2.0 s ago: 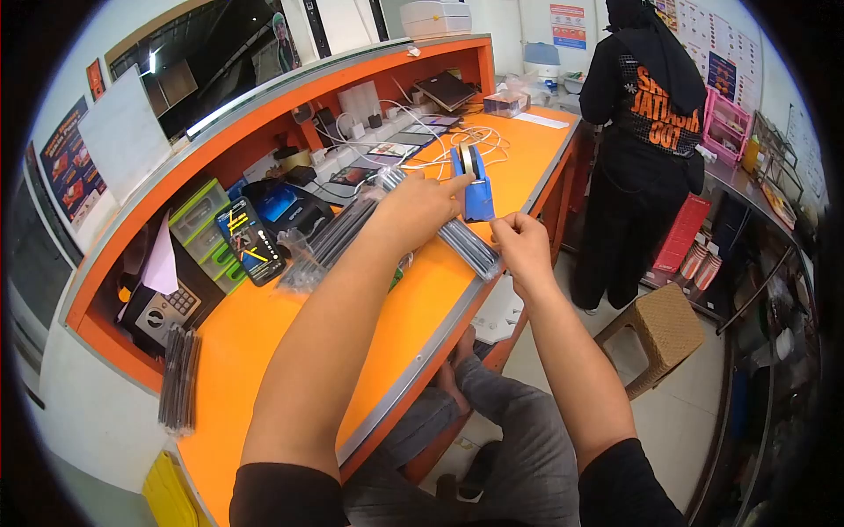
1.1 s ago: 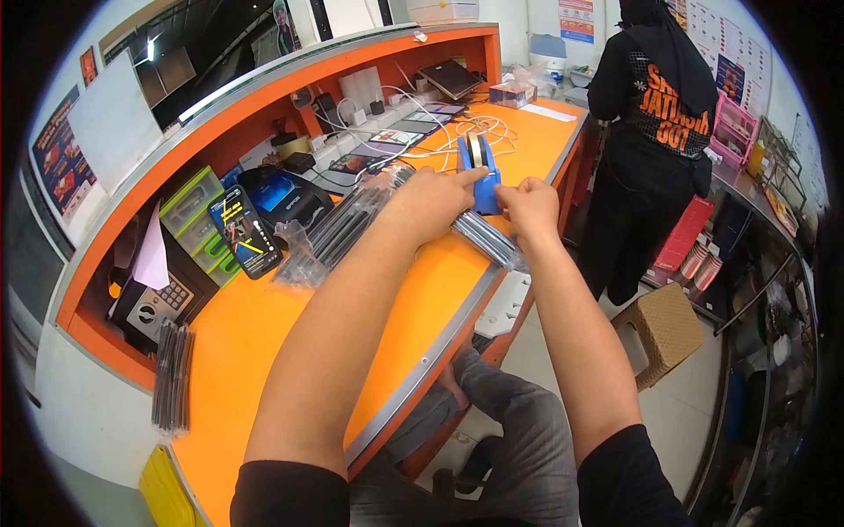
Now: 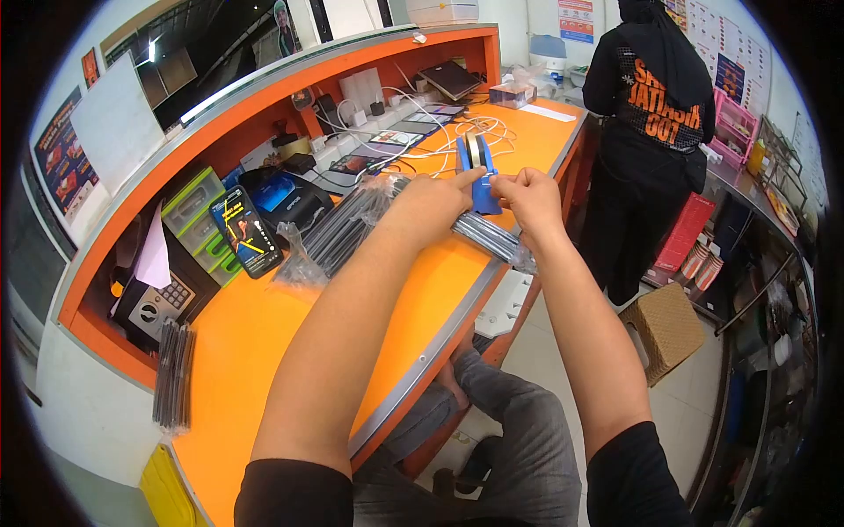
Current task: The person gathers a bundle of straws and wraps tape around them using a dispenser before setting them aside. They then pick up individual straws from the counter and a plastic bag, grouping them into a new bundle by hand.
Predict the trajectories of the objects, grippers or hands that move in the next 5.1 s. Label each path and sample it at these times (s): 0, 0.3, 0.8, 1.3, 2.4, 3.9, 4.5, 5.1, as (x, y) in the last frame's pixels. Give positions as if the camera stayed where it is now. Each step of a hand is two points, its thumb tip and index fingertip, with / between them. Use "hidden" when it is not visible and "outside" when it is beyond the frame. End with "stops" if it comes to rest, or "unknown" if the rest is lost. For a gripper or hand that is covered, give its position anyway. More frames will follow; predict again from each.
bundle of black wrapped straws: (464, 224) (466, 223) (457, 221) (447, 169) (446, 344) (429, 399) (426, 505) (391, 449)
left hand: (441, 225)/(455, 212) (446, 216)/(457, 212) (438, 220)/(450, 211) (486, 213)/(467, 216) (492, 370)/(478, 371) (464, 440)/(462, 442) outside (354, 516)/(485, 442)
right hand: (495, 182)/(514, 191) (504, 195)/(516, 209) (514, 216)/(522, 235) (609, 269)/(618, 287) (478, 431)/(530, 433) (486, 370)/(528, 354) (490, 498)/(552, 457) (446, 457)/(515, 437)

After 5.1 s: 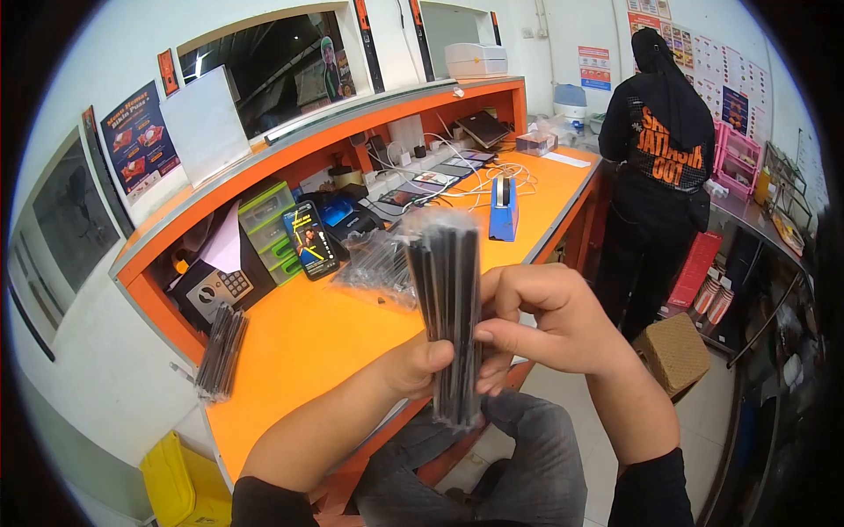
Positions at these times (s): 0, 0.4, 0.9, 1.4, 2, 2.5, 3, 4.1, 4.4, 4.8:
bundle of black wrapped straws: (452, 327) (448, 343) (474, 291) (463, 268) (436, 272) (449, 298) (440, 314) (456, 263) (445, 271) (439, 273)
left hand: (435, 345)/(505, 344) (427, 365)/(463, 416) (442, 286)/(497, 302) (488, 302)/(476, 300) (463, 293)/(455, 297) (488, 347)/(461, 351) (450, 387)/(441, 389) (471, 304)/(463, 307) (469, 304)/(460, 314) (463, 310)/(462, 319)
right hand: (483, 333)/(522, 325) (466, 349)/(495, 348) (485, 289)/(513, 298) (484, 290)/(508, 293) (468, 299)/(496, 298) (482, 314)/(495, 296) (460, 341)/(476, 329) (455, 286)/(479, 274) (470, 264)/(481, 247) (474, 275)/(459, 239)

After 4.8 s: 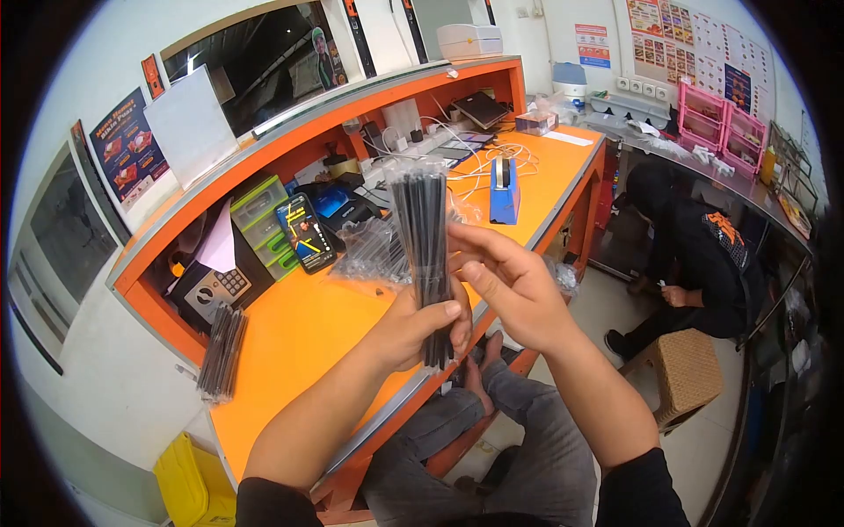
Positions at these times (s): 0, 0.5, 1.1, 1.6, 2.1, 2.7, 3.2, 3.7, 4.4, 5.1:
bundle of black wrapped straws: (427, 266) (424, 281) (451, 258) (411, 263) (364, 204) (239, 316) (234, 330) (233, 341) stops
bundle of black wrapped straws: hidden hidden hidden hidden hidden hidden hidden hidden (410, 251) (396, 207)
left hand: (458, 304)/(458, 313) (440, 326)/(469, 333) (473, 310)/(467, 285) (444, 295)/(441, 275) (388, 241)/(364, 223) (243, 342)/(227, 315) (243, 346)/(235, 327) (297, 344)/(289, 330) (300, 344)/(298, 335) (300, 345)/(298, 336)
right hand: (468, 266)/(451, 226) (444, 285)/(443, 236) (438, 270)/(454, 202) (395, 270)/(405, 232) (419, 270)/(448, 222) (405, 301)/(414, 259) (406, 303)/(409, 268) (419, 259)/(411, 241) (410, 267)/(374, 245) (380, 215)/(379, 201)

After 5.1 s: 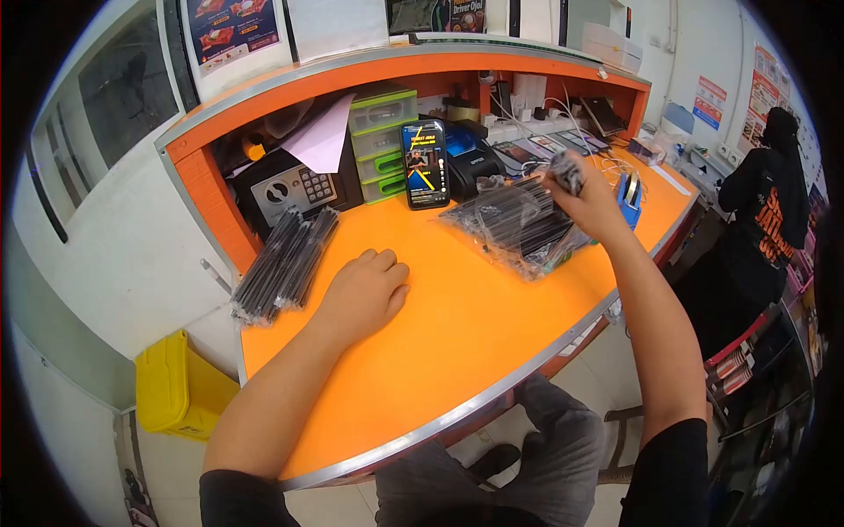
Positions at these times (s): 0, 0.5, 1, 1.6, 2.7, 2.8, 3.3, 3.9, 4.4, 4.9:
bundle of black wrapped straws: (567, 184) (530, 194) (393, 243) (385, 253) (390, 250) (390, 250) (365, 241) (348, 233) (372, 244) (358, 240)
small bunch of black straws: hidden hidden hidden (429, 252) (437, 303) stops
left hand: (401, 290)/(401, 278) (416, 273)/(409, 239) (429, 289)/(413, 269) (419, 276)/(415, 260) (421, 283)/(413, 260) (420, 282)/(412, 260) (399, 266)/(389, 249) (381, 256)/(371, 247) (408, 277)/(399, 254) (394, 262)/(381, 253)
right hand: (548, 184)/(551, 169) (505, 159)/(508, 154) (381, 257)/(386, 228) (408, 246)/(408, 254) (400, 251)/(404, 258) (402, 252)/(409, 262) (411, 241)/(416, 251) (416, 268)/(428, 256) (401, 250)/(403, 254) (434, 216)/(433, 229)

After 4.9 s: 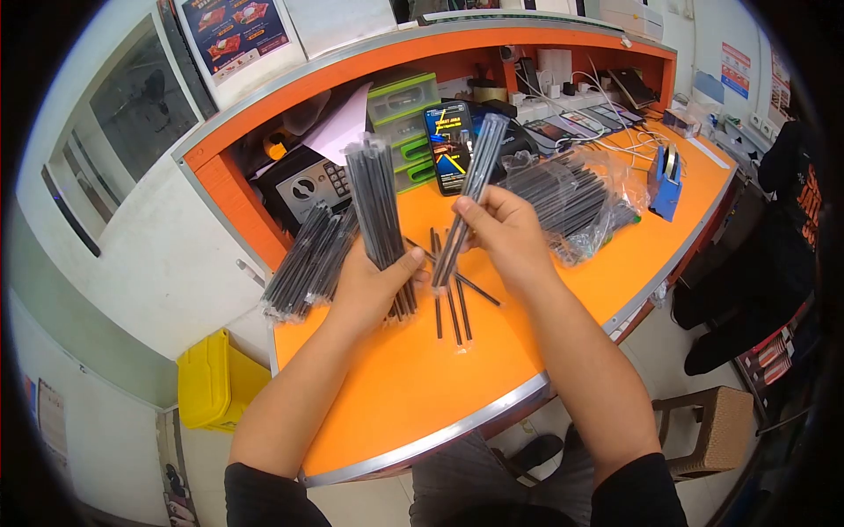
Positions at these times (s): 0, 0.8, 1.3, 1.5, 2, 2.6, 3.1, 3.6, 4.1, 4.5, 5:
bundle of black wrapped straws: (382, 231) (364, 230) (388, 232) (399, 237) (398, 237) (374, 231) (398, 239) (394, 236) (349, 225) (358, 226) (399, 238)
left hand: (421, 252)/(409, 243) (401, 242)/(386, 240) (426, 260)/(412, 243) (441, 269)/(430, 248) (437, 268)/(435, 249) (409, 250)/(398, 246) (434, 273)/(427, 248) (425, 268)/(419, 263) (387, 237)/(377, 233) (393, 242)/(382, 237) (431, 270)/(428, 257)
right hand: (460, 201)/(460, 214) (436, 296)/(457, 251) (438, 245)/(451, 229) (422, 244)/(428, 241) (433, 229)/(435, 237) (438, 261)/(454, 267) (428, 239)/(430, 240) (444, 221)/(440, 232) (435, 247)/(441, 259) (442, 245)/(449, 234) (426, 242)/(421, 244)

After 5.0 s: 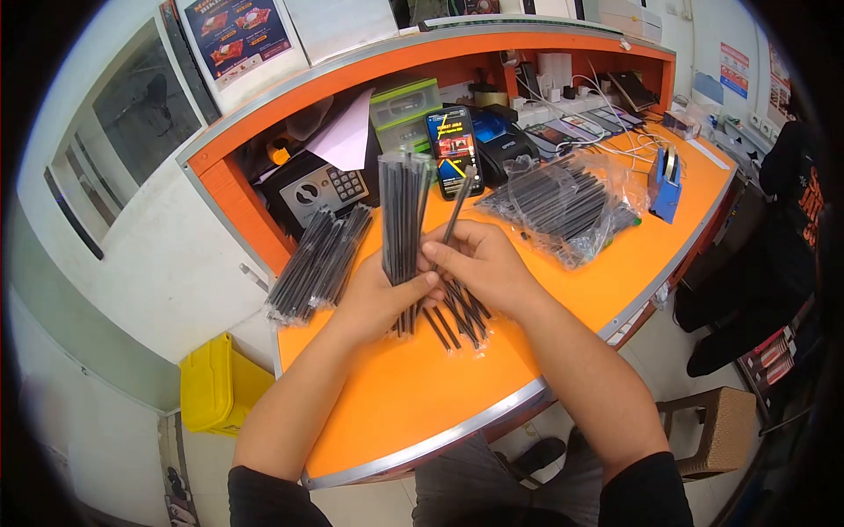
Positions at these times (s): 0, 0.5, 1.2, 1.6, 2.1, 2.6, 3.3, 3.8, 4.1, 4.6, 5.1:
bundle of black wrapped straws: (402, 242) (399, 243) (381, 240) (386, 241) (399, 244) (401, 245) (383, 242) (416, 255) (416, 255) (404, 252) (395, 244)
left hand: (434, 273)/(431, 261) (433, 269)/(434, 260) (404, 256)/(408, 249) (414, 258)/(417, 254) (428, 265)/(434, 258) (433, 268)/(442, 261) (411, 262)/(415, 254) (441, 289)/(449, 282) (437, 288)/(448, 282) (435, 282)/(446, 279) (425, 269)/(435, 261)
right hand: (429, 246)/(424, 248) (440, 231)/(437, 238) (452, 248)/(456, 229) (451, 239)/(460, 217) (442, 229)/(437, 239) (444, 228)/(445, 241) (454, 247)/(469, 254) (439, 234)/(435, 242) (440, 232)/(442, 242) (453, 215)/(449, 223) (475, 199)/(468, 202)

